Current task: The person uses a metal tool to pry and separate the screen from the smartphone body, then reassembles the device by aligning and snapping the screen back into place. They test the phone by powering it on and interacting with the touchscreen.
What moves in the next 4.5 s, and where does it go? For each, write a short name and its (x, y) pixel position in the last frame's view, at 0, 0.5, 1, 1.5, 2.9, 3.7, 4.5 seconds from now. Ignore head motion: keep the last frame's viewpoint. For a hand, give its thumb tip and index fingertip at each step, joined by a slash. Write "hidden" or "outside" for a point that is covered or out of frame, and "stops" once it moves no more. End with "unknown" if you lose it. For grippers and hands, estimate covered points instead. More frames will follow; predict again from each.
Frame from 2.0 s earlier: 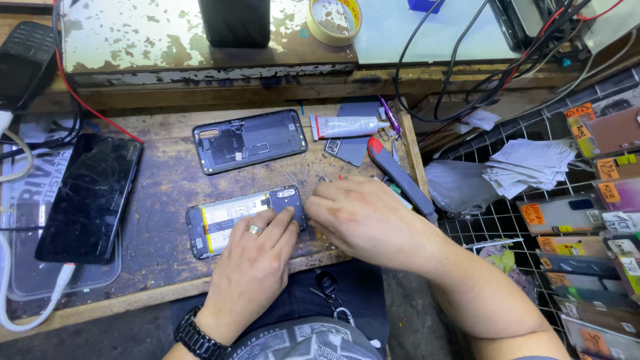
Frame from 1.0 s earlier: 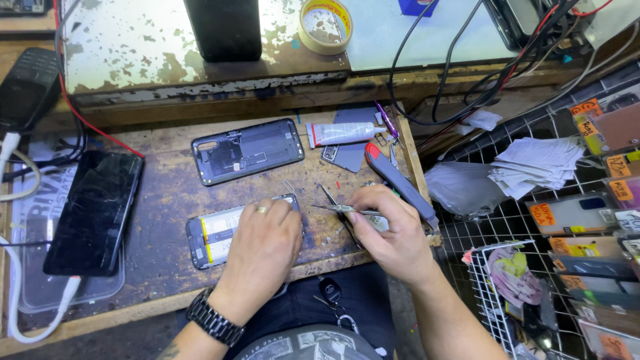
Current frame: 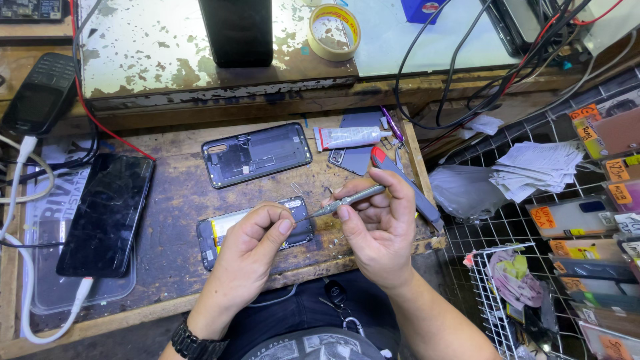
silver precision screwdriver: (347, 201) (336, 192) (305, 189) hidden hidden (357, 179) (384, 174)
left hand: (290, 223)/(294, 229) (294, 211)/(293, 214) (272, 215)/(290, 196) (275, 214)/(289, 200) (290, 245)/(281, 200) (291, 158)/(289, 157) (300, 175)/(293, 174)
right hand: (343, 211)/(373, 170) (332, 205)/(353, 162) (305, 198)/(307, 170) (297, 201)/(304, 188) (286, 198)/(290, 190) (362, 184)/(366, 177) (376, 183)/(405, 157)

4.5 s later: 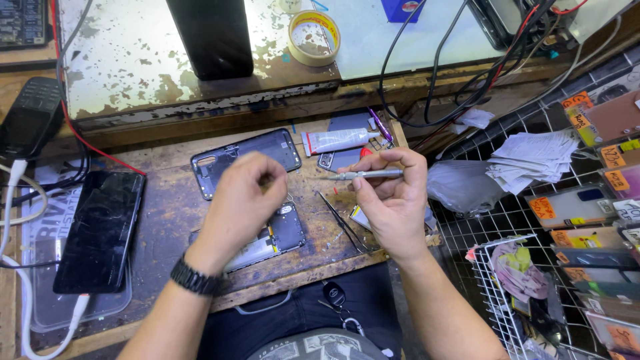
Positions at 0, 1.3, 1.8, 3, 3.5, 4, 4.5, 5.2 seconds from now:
silver precision screwdriver: (364, 175) (326, 214) (320, 232) hidden hidden hidden (345, 216) (364, 198)
left hand: (283, 181)/(277, 181) (294, 237)/(292, 234) (285, 258)/(299, 240) (276, 259)/(258, 219) (277, 257)/(255, 218) (275, 247)/(257, 216) (285, 179)/(281, 177) (289, 180)/(284, 177)
right hand: (358, 183)/(384, 156) (326, 228)/(336, 192) (316, 244)/(320, 221) (300, 249)/(319, 241) (299, 254)/(312, 241) (311, 256)/(314, 249) (347, 224)/(352, 213) (365, 203)/(371, 200)

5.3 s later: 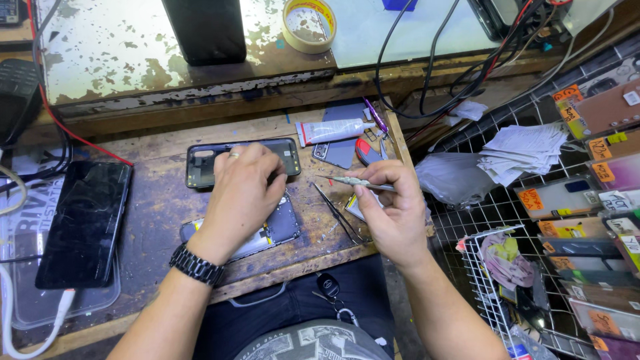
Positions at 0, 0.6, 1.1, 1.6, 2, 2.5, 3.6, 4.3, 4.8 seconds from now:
silver precision screwdriver: (358, 182) (350, 181) (335, 191) (326, 202) (316, 220) (308, 229) hidden hidden (343, 184)
left hand: (283, 179)/(278, 177) (288, 204)/(286, 199) (289, 213)/(285, 208) (296, 224)/(294, 218) (287, 242)/(298, 229) (284, 250)/(297, 230) (253, 258)/(238, 208) (247, 260)/(237, 216) (252, 258)/(237, 225)
right hand: (358, 190)/(371, 181) (350, 191)/(381, 159) (334, 200)/(361, 158) (325, 215)/(335, 174) (316, 231)/(321, 203) (309, 239)/(313, 217) (302, 230)/(321, 225) (324, 201)/(322, 189) (337, 179)/(333, 154)

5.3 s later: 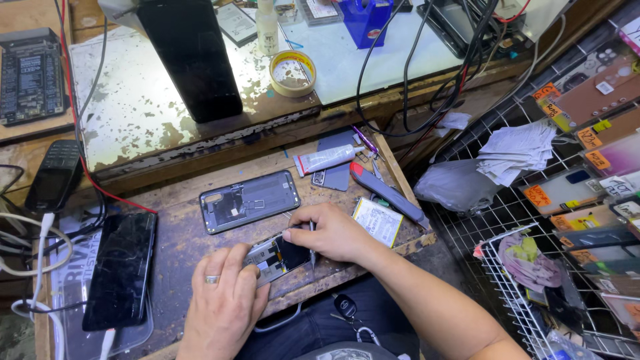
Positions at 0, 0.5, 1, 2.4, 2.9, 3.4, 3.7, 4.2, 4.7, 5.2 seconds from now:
opened smartphone with exposed battery: (260, 263) (261, 260) (243, 260) (216, 247) (247, 255) (228, 247) (223, 253) (227, 252) (220, 254) (201, 257)
silver precision screwdriver: (312, 243) (327, 235) hidden hidden (309, 256) (309, 256) (309, 256) (309, 256) (309, 256) hidden
left hand: (266, 285)/(253, 266) (264, 288)/(247, 273) (253, 290)/(217, 274) (183, 261)/(229, 229) (251, 275)/(238, 228) (201, 261)/(234, 228) (190, 260)/(235, 227) (192, 261)/(228, 233) (184, 261)/(227, 227) (216, 278)/(178, 252)
right hand: (288, 235)/(293, 234) (309, 218)/(303, 207) (323, 224)/(314, 202) (301, 236)/(297, 219) (292, 263)/(283, 232) (290, 268)/(283, 236) (287, 277)/(276, 249) (238, 253)/(233, 188) (283, 295)/(279, 280) (242, 209)/(236, 200)

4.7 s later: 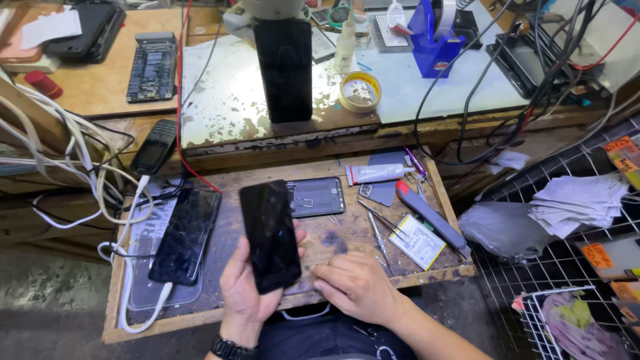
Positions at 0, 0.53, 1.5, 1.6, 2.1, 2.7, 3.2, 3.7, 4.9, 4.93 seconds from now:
opened smartphone with exposed battery: (270, 236) (253, 235) (285, 253) stops
small SIM card tray: (304, 203) (300, 195) (292, 182) (291, 181) (299, 173) (291, 187) (292, 188) (293, 184) (296, 190) (296, 190)
left hand: (240, 235)/(279, 214) (262, 257)/(235, 227) (287, 223)/(278, 206) (300, 208)/(290, 188) (295, 183)/(295, 171) (285, 187)/(285, 179) (281, 185)/(286, 182) (282, 186)/(284, 180) (290, 194)/(290, 188) (290, 195)/(290, 189)
right hand: (318, 286)/(317, 272) (292, 201)/(288, 192) (292, 184)/(291, 177) (295, 179)/(289, 170) (313, 169)/(308, 162) (302, 185)/(297, 181) (300, 188)/(295, 184) (308, 179)/(307, 182) stops

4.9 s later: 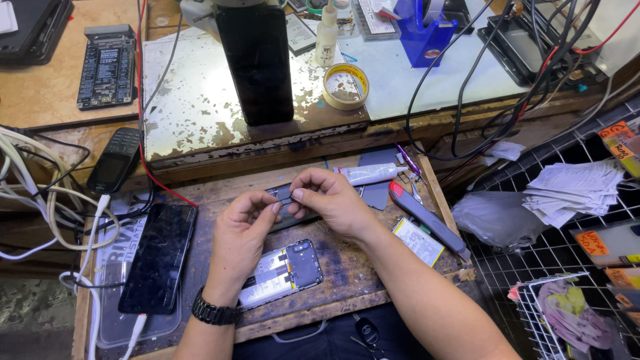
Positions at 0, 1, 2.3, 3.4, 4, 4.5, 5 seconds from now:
small SIM card tray: (284, 202) (286, 203) (285, 202) (278, 202) (231, 195) (247, 198) (257, 205)
left hand: (277, 207)/(278, 201) (280, 210)/(280, 199) (279, 210)/(276, 200) (275, 206)/(279, 195) (221, 189)/(223, 188) (239, 194)/(240, 190) (248, 197)/(252, 193)
right hand: (296, 193)/(293, 192) (295, 199)/(290, 191) (292, 199)/(289, 193) (285, 203)/(280, 195) (272, 223)/(270, 219) (282, 192)/(278, 195) (282, 197)/(277, 197)

